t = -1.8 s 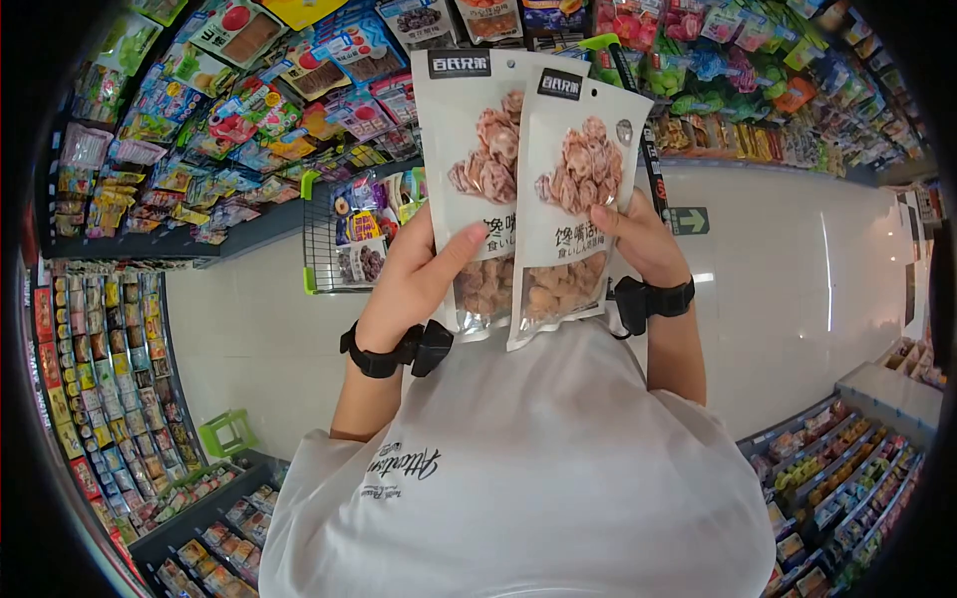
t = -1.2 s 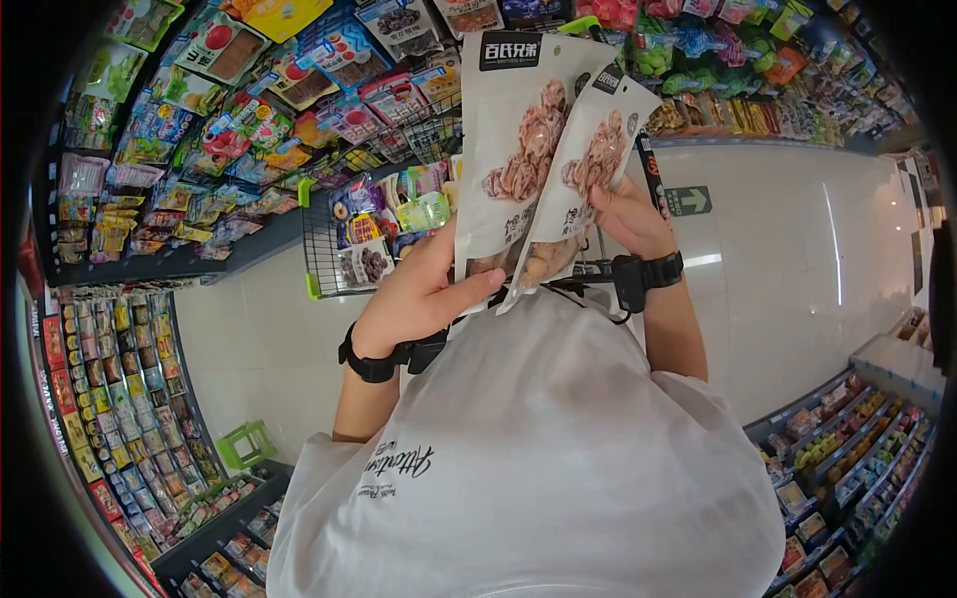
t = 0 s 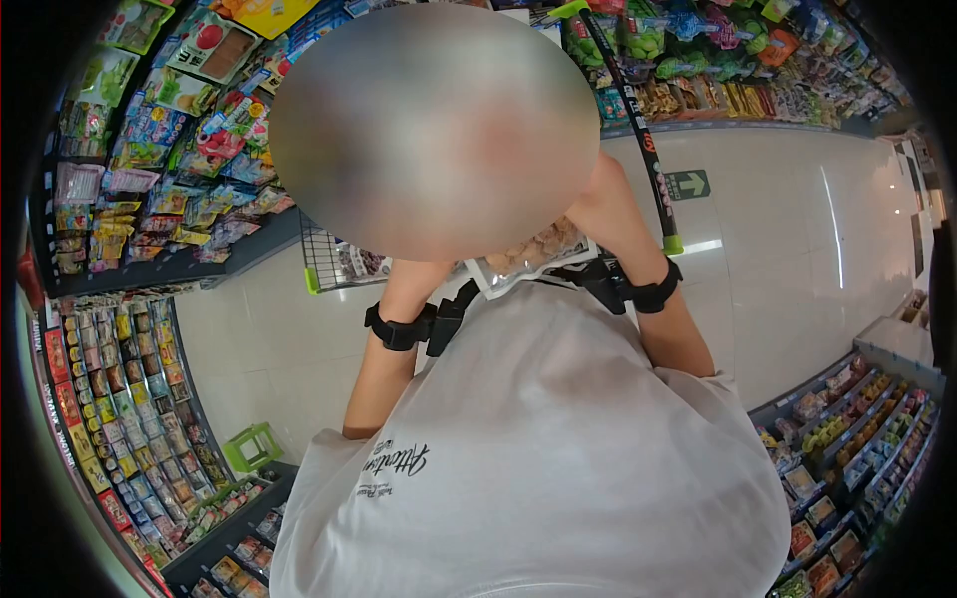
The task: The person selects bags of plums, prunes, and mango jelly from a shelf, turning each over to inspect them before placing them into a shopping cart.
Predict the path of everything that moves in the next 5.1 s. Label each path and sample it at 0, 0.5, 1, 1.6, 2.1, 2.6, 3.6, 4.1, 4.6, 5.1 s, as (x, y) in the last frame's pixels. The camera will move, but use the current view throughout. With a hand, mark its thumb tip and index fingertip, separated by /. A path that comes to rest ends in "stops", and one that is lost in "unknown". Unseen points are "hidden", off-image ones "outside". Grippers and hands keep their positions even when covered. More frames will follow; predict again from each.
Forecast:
white bag of dried plums: hidden hidden (426, 290) (452, 231) (470, 191) (413, 188) (301, 224) (300, 227) (279, 222) (278, 225)
white bag of dried plums: (526, 251) (523, 254) hidden hidden (494, 164) (476, 139) (356, 187) (342, 205) (304, 223) (257, 181)
left hand: (489, 220)/(469, 183) (471, 213)/(446, 178) (443, 231)/(450, 187) (432, 215)/(428, 186) (463, 195)/(464, 174) (491, 262)/(472, 209) (303, 230)/(318, 210) (292, 227)/(315, 220) (292, 233)/(313, 219) (278, 253)/(280, 223)
right hand: (526, 177)/(545, 130) (530, 203)/(522, 165) (521, 251)/(517, 189) (519, 248)/(506, 180) (522, 211)/(485, 151) (506, 199)/(522, 114) (369, 213)/(377, 188) (349, 211)/(361, 205) (322, 234)/(336, 220) (278, 260)/(282, 225)

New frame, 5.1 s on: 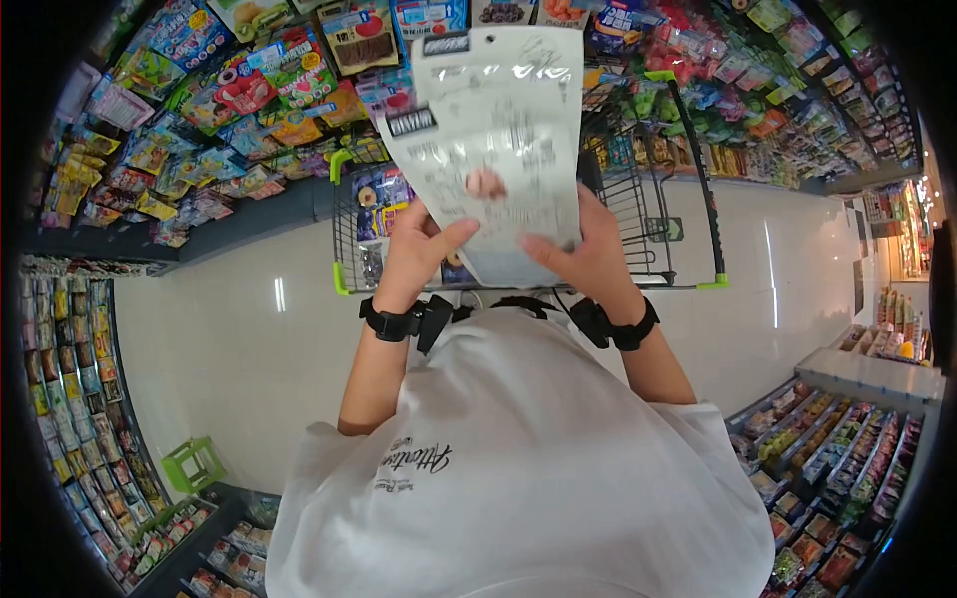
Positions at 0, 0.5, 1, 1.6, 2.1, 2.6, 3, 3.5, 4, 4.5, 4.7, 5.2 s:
white bag of dried plums: (464, 191) (426, 188) (440, 203) (448, 213) (413, 199) (409, 188) (450, 193) (499, 162) (502, 227) (511, 164) (513, 163) (521, 166)
white bag of dried plums: (523, 127) (491, 132) (487, 150) (491, 166) (464, 149) hidden hidden hidden hidden hidden hidden hidden
left hand: (465, 226)/(454, 190) (403, 201)/(412, 181) (408, 202)/(428, 194) (403, 211)/(424, 205) (406, 231)/(411, 206) (411, 212)/(407, 194) (413, 212)/(423, 179) (417, 201)/(394, 161) (445, 219)/(445, 223) (491, 170)/(475, 168) (496, 164)/(483, 165) (496, 162)/(480, 153)
right hand: (530, 234)/(536, 194) (502, 265)/(494, 209) (489, 234)/(484, 186) (497, 210)/(488, 169) (488, 246)/(473, 182) (497, 217)/(497, 158) (574, 174)/(502, 166) (528, 179)/(523, 162) (552, 206)/(543, 195) (544, 148)/(559, 150) (545, 150)/(558, 145) (540, 212)/(541, 212)

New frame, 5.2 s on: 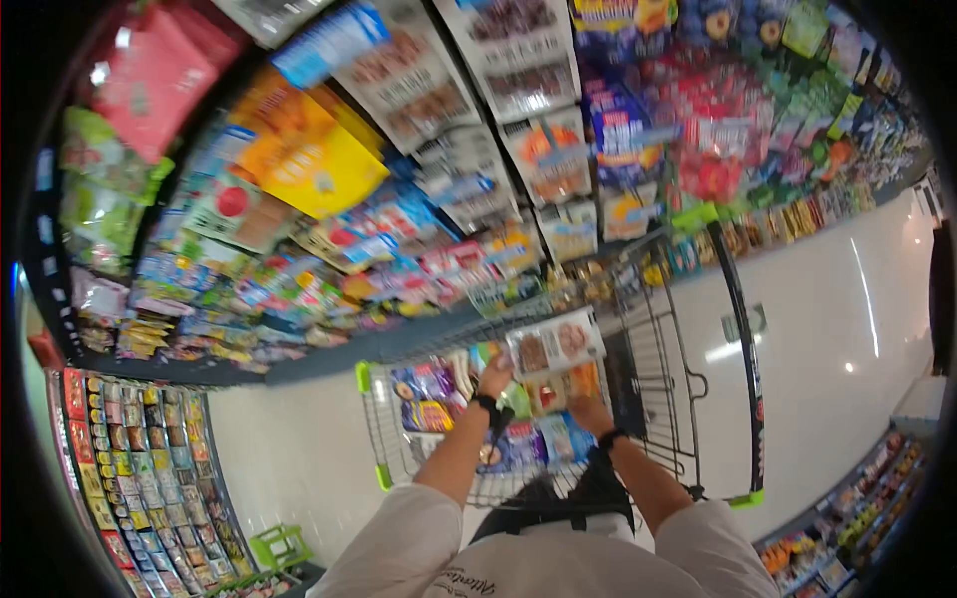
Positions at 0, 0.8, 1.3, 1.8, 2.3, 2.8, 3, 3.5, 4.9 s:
yellow-orange mango jelly pouch: (307, 147) (307, 147) (312, 158) (285, 217) (387, 460) outside outside (700, 578) (733, 526)
yellow-orange mango jelly pouch: hidden hidden hidden hidden hidden hidden hidden (714, 586) outside
left hand: (514, 365)/(500, 350) (248, 265)/(247, 246) (284, 186)/(275, 175) (246, 249)/(261, 230) (356, 509)/(356, 466) outside outside outside outside
right hand: (568, 409)/(572, 407) (418, 218)/(418, 201) (315, 147)/(330, 106) (241, 234)/(253, 203) (368, 483)/(368, 438) outside outside (697, 586)/(716, 554) (769, 555)/(767, 525)

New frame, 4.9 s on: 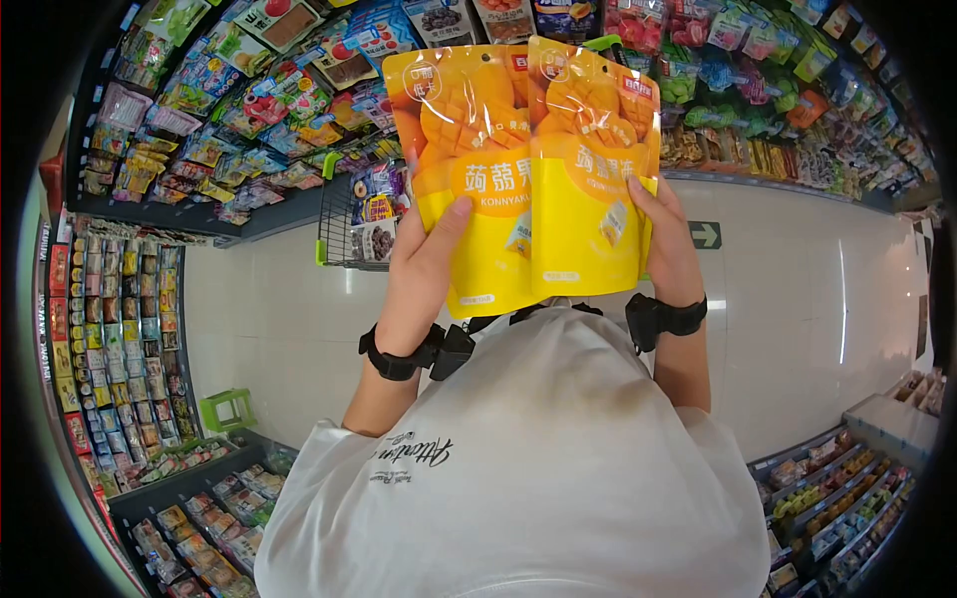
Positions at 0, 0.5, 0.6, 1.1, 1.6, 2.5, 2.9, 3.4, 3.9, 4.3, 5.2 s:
yellow-orange mango jelly pouch: (592, 172) (571, 192) (568, 188) (584, 194) (607, 211) (570, 202) (601, 179) (579, 199) (582, 215) (577, 208) (554, 176)
yellow-orange mango jelly pouch: (467, 179) (455, 191) (450, 187) (422, 173) (410, 188) (393, 182) (401, 182) (471, 205) (493, 217) (497, 219) (515, 201)
left hand: (464, 204)/(472, 183) (477, 204)/(478, 186) (489, 215)/(482, 185) (484, 241)/(475, 213) (444, 244)/(425, 197) (415, 232)/(411, 192) (395, 212)/(400, 190) (455, 238)/(458, 210) (471, 243)/(478, 218) (477, 237)/(477, 216) (474, 226)/(483, 186)
right hand: (634, 180)/(624, 156) (619, 184)/(607, 164) (617, 181)/(605, 160) (617, 218)/(614, 190) (642, 229)/(643, 198) (613, 234)/(609, 214) (633, 201)/(621, 188) (603, 197)/(578, 194) (575, 222)/(559, 214) (553, 219)/(546, 198) (538, 215)/(530, 195)

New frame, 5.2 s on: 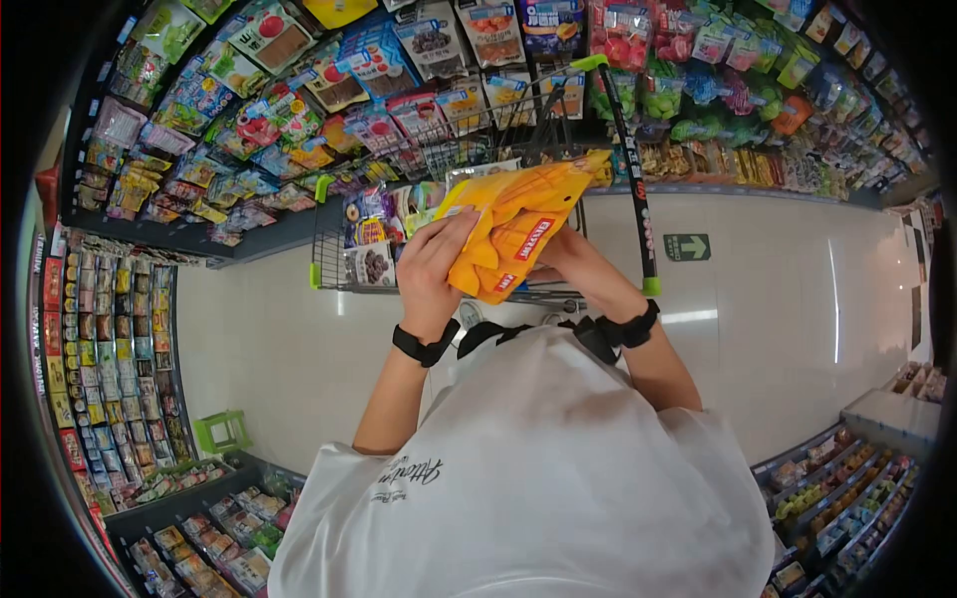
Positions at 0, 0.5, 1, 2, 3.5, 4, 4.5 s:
yellow-orange mango jelly pouch: (546, 202) (546, 197) (411, 280) hidden (287, 142) (278, 157) (296, 145)
yellow-orange mango jelly pouch: (508, 227) (495, 227) (413, 250) (310, 213) (252, 159) (226, 162) (229, 162)
left hand: (469, 253)/(478, 214) (468, 276)/(465, 217) (398, 257)/(375, 198) (312, 243)/(306, 217) (240, 205)/(251, 189) (233, 214)/(251, 193) (241, 224)/(252, 195)
right hand: (531, 240)/(522, 220) (529, 205)/(517, 194) (467, 268)/(440, 264) (346, 181)/(342, 169) (275, 191)/(287, 166) (281, 203)/(295, 171) (297, 193)/(308, 170)

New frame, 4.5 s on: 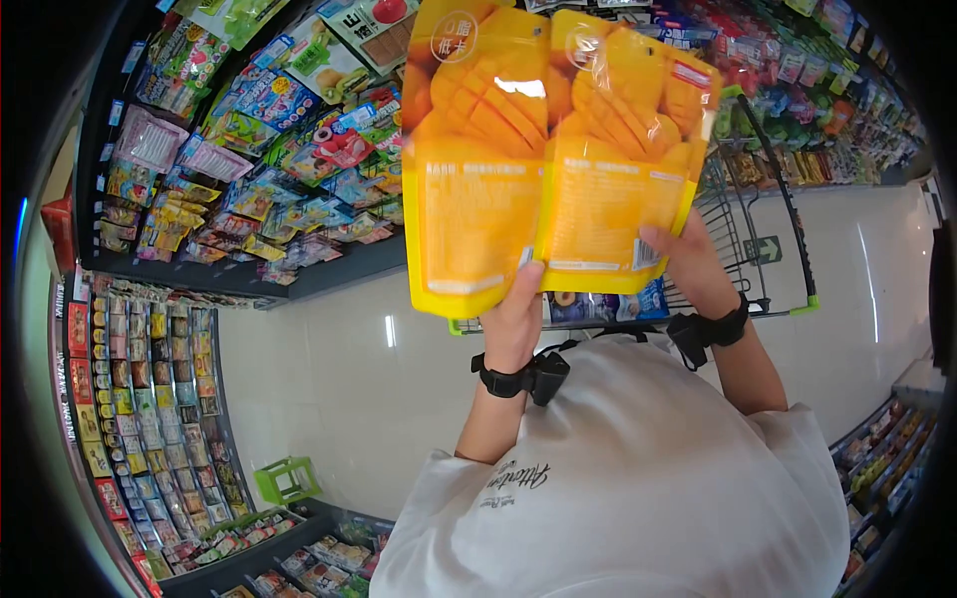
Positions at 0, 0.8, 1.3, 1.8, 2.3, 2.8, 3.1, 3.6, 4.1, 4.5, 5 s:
yellow-orange mango jelly pouch: (621, 161) (641, 164) (637, 180) (634, 190) (642, 183) (601, 264) (597, 283) (612, 255) (640, 275) (634, 249) (630, 244)
yellow-orange mango jelly pouch: (476, 164) (475, 172) (478, 178) (515, 188) (594, 188) hidden hidden hidden (633, 247) hidden hidden
left hand: (536, 270)/(512, 222) (489, 250)/(485, 218) (470, 263)/(484, 227) (525, 254)/(528, 229) (559, 275)/(519, 217) (564, 292)/(559, 270) (562, 302)/(567, 283) (578, 297)/(584, 267) (587, 269)/(590, 245) (615, 240)/(603, 233) (615, 239)/(602, 233)
right hand: (643, 230)/(632, 198) (653, 235)/(654, 204) (654, 227)/(651, 202) (634, 244)/(624, 218) (631, 251)/(626, 214) (621, 276)/(625, 231) (659, 254)/(618, 281) (644, 261)/(636, 245) (669, 261)/(666, 255) (659, 244)/(658, 245) (648, 243)/(651, 237)

